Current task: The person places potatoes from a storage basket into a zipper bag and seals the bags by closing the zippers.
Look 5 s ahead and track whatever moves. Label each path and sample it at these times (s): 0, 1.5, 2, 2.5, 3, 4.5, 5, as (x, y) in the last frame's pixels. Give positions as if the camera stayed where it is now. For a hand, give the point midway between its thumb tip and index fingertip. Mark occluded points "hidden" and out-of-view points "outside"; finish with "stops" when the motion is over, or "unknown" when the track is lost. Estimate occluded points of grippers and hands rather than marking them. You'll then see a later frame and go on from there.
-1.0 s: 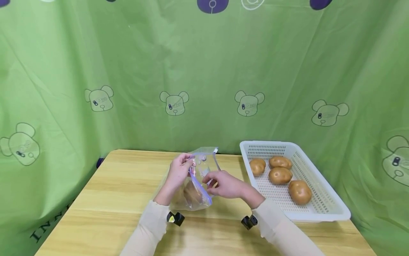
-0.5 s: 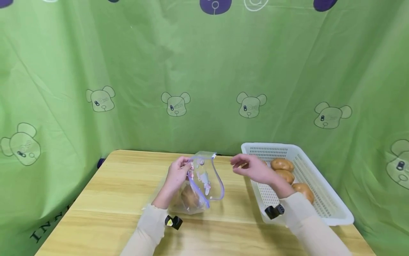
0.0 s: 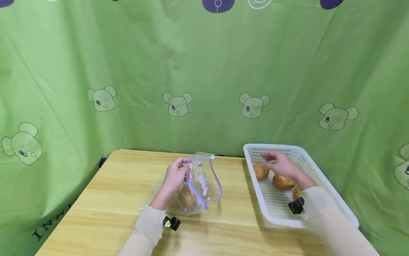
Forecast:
oval brown potato: (261, 171) (262, 172) (261, 173) (261, 173) (265, 169) (231, 172) (218, 180)
right hand: (270, 159) (269, 163) (269, 168) (269, 169) (273, 166) (242, 171) (229, 179)

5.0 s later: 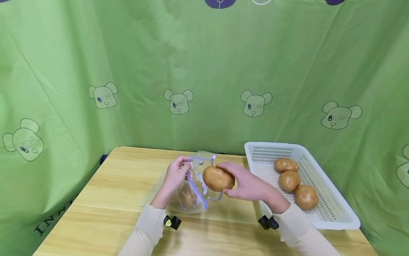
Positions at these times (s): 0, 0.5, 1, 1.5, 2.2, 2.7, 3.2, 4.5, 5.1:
oval brown potato: (219, 178) (211, 183) (207, 183) (206, 185) (205, 186) (204, 190) (199, 193) stops
right hand: (230, 177) (222, 181) (218, 181) (215, 183) (216, 184) (220, 185) (236, 176) (304, 185) (309, 189)

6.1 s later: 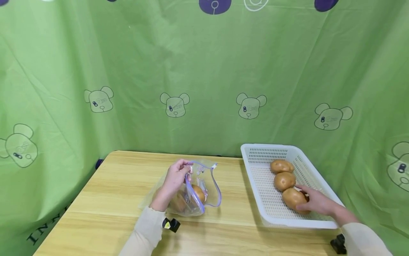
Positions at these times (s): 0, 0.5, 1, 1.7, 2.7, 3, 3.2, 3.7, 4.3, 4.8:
large brown potato: (296, 200) (297, 198) (294, 188) (270, 182) (235, 180) (226, 181) (219, 182) (211, 183) (207, 186) (205, 187)
right hand: (303, 195) (303, 194) (301, 185) (275, 179) (243, 177) (233, 178) (227, 178) (217, 180) stops

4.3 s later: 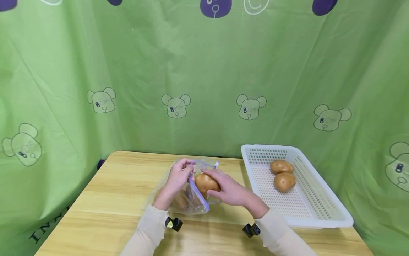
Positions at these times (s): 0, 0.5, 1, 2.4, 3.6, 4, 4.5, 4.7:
right hand: (215, 180) (214, 179) (217, 177) (218, 179) (227, 179) (249, 171) (274, 166) (280, 167)

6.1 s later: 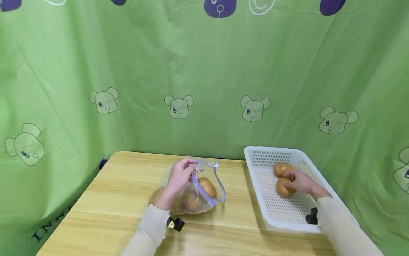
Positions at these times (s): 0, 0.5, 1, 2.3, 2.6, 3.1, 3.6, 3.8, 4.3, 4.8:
plump brown potato: (286, 187) (285, 188) (282, 188) (279, 184) (278, 176) (263, 174) (241, 183) (232, 184) (218, 186) (215, 185)
right hand: (291, 179) (290, 179) (289, 183) (285, 180) (283, 173) (269, 172) (248, 178) (239, 179) (226, 178) (225, 177)

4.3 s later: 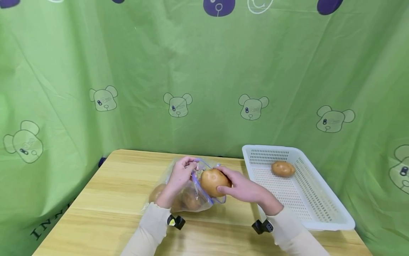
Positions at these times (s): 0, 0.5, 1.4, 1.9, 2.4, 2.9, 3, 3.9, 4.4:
plump brown potato: (216, 183) (214, 182) (210, 181) (207, 182) (202, 185) (198, 188) stops
right hand: (224, 176) (223, 175) (215, 181) (218, 180) (216, 177) (223, 177) (231, 172) (274, 158) (283, 163)

